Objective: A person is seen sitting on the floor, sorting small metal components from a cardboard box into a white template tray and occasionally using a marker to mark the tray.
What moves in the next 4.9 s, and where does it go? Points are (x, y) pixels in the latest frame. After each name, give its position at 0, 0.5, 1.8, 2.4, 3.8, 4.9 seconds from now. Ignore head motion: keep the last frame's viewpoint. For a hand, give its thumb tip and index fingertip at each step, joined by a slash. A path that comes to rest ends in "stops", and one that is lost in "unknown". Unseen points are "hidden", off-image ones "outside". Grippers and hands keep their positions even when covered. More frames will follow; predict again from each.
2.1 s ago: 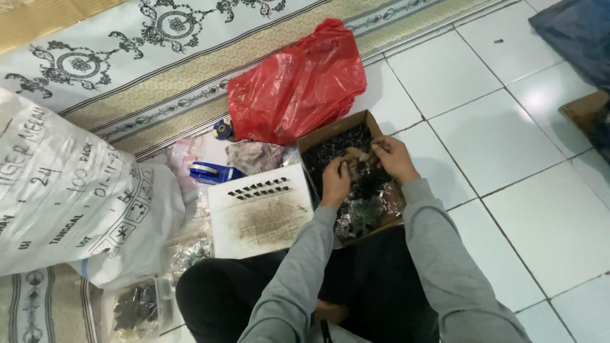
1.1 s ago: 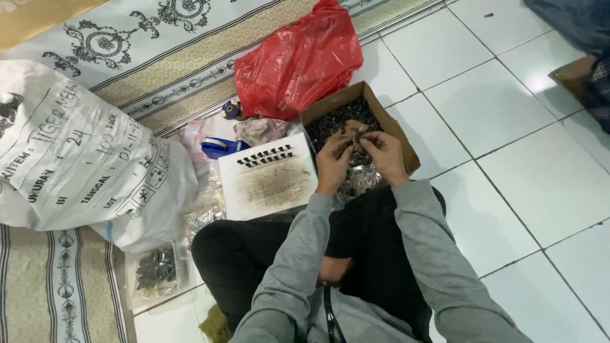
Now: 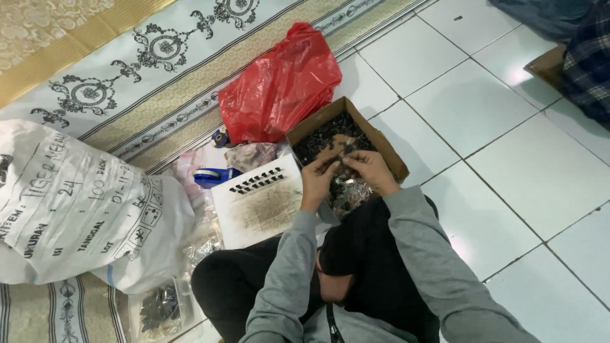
small black plastic component: (341, 155) (343, 164) (347, 158) (293, 172) (243, 193) (241, 200)
left hand: (338, 164)/(336, 156) (342, 169)/(341, 163) (345, 162)/(345, 155) (281, 185)/(284, 173) (228, 210)/(226, 201) (324, 196)/(329, 189)
right hand: (344, 160)/(344, 159) (345, 165)/(347, 166) (350, 161)/(351, 158) (293, 174)/(291, 169) (240, 194)/(234, 187) (365, 156)/(365, 159)

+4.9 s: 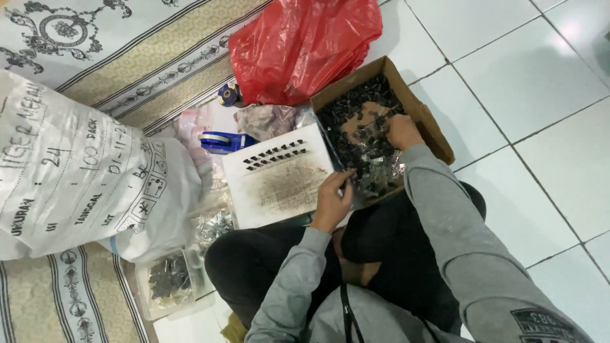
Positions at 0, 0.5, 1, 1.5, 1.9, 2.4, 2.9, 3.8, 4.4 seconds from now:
small black plastic component: hidden (364, 133) (349, 130) (344, 132) (350, 131) (353, 133) (362, 131) (363, 143) (313, 157)
left hand: (348, 180)/(354, 172) (365, 137)/(363, 132) (351, 134)/(351, 126) (342, 136)/(341, 128) (350, 137)/(349, 130) (353, 139)/(354, 133) (362, 138)/(362, 130) (360, 150)/(360, 143) (304, 172)/(298, 163)
right hand: (392, 129)/(391, 133) (365, 130)/(369, 132) (379, 132)/(379, 135) (374, 122)/(376, 124) (355, 127)/(356, 124) (361, 136)/(359, 131) (370, 135)/(371, 137) (369, 147)/(365, 145) (311, 160)/(307, 157)

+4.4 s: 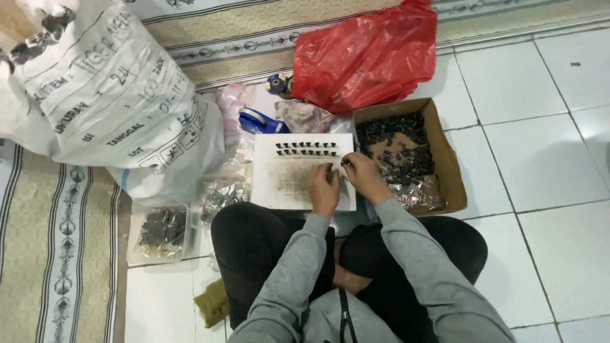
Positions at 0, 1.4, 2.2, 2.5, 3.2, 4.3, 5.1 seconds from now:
small black plastic component: hidden hidden (403, 154) (396, 154) (403, 143) (410, 172) (331, 164)
left hand: (335, 173)/(331, 164) (393, 201)/(395, 198) (400, 160)/(403, 155) (394, 155)/(396, 152) (396, 148)/(396, 145) (405, 174)/(403, 170) (320, 178)/(321, 168)
right hand: (345, 165)/(343, 160) (418, 156)/(417, 157) (408, 156)/(406, 153) (410, 145)/(409, 142) (413, 144)/(411, 145) (416, 177)/(413, 177) (334, 165)/(333, 164)

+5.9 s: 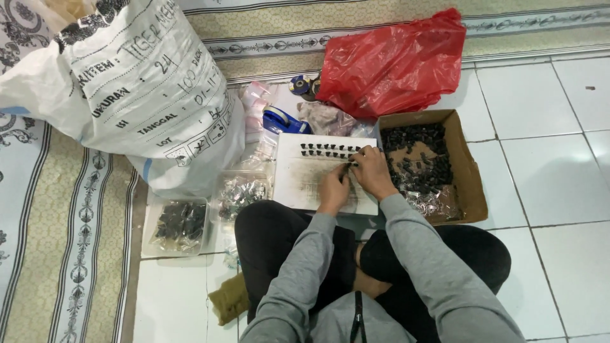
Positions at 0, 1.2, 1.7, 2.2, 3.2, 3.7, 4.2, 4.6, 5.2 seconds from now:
left hand: (346, 176)/(344, 165) (409, 151)/(409, 150) (416, 155)/(412, 146) (409, 158)/(406, 152) (433, 167)/(434, 166) (425, 169)/(427, 164) (426, 175)/(425, 168) (422, 175)/(422, 173) (429, 167)/(427, 162)
right hand: (352, 166)/(352, 161) (435, 158)/(430, 155) (423, 154)/(424, 156) (415, 158)/(421, 151) (443, 174)/(444, 167) (446, 173)/(445, 165) (430, 175)/(434, 171) (425, 177)/(429, 171) (431, 170)/(430, 169)

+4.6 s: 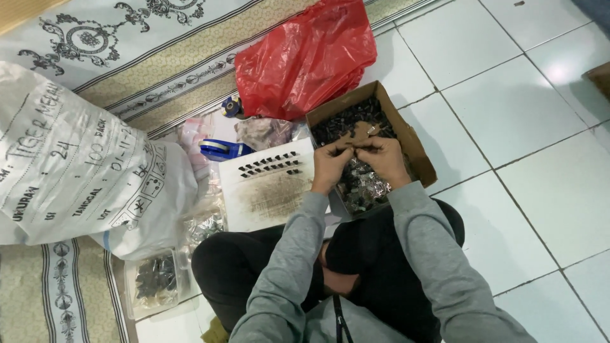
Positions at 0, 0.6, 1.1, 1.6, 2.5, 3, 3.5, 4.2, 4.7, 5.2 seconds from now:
small black plastic component: hidden hidden hidden hidden (350, 132) (348, 140) (357, 156) (353, 174) (332, 175) (329, 178)
left hand: (352, 151)/(352, 149) (353, 142)/(353, 137) (359, 131)/(359, 133) (349, 128)/(346, 129) (350, 136)/(346, 133) (344, 148)/(344, 136) (350, 172)/(348, 165) (345, 196)/(347, 189) (327, 196)/(327, 187) (319, 194)/(322, 188)
right hand: (354, 153)/(357, 145) (358, 144)/(357, 143) (362, 136)/(361, 131) (365, 143)/(361, 135) (366, 142)/(368, 144) (366, 140)/(363, 141) (358, 162)/(358, 163) (355, 188)/(354, 186) (328, 201)/(331, 189) (324, 200)/(324, 198)

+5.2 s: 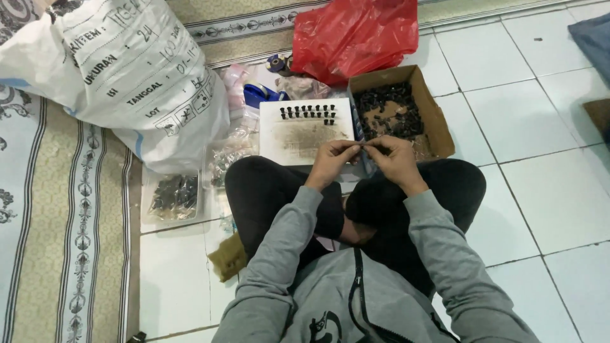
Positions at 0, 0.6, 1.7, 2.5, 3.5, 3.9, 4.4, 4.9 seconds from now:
small black plastic component: (362, 144) (334, 139) (324, 135) (315, 141) stops
left hand: (357, 148)/(360, 145) (316, 134)/(318, 130) (320, 140)/(317, 130) (384, 121)/(380, 117) (381, 120)/(379, 118) (379, 127)/(374, 121) (380, 131)/(379, 123) (379, 131)/(379, 126)
right hand: (366, 148)/(366, 147) (336, 137)/(335, 133) (349, 119)/(350, 110) (389, 119)/(390, 124) (390, 135)/(386, 134) (390, 117)/(392, 115) (387, 126)/(388, 124) (389, 131)/(387, 128)

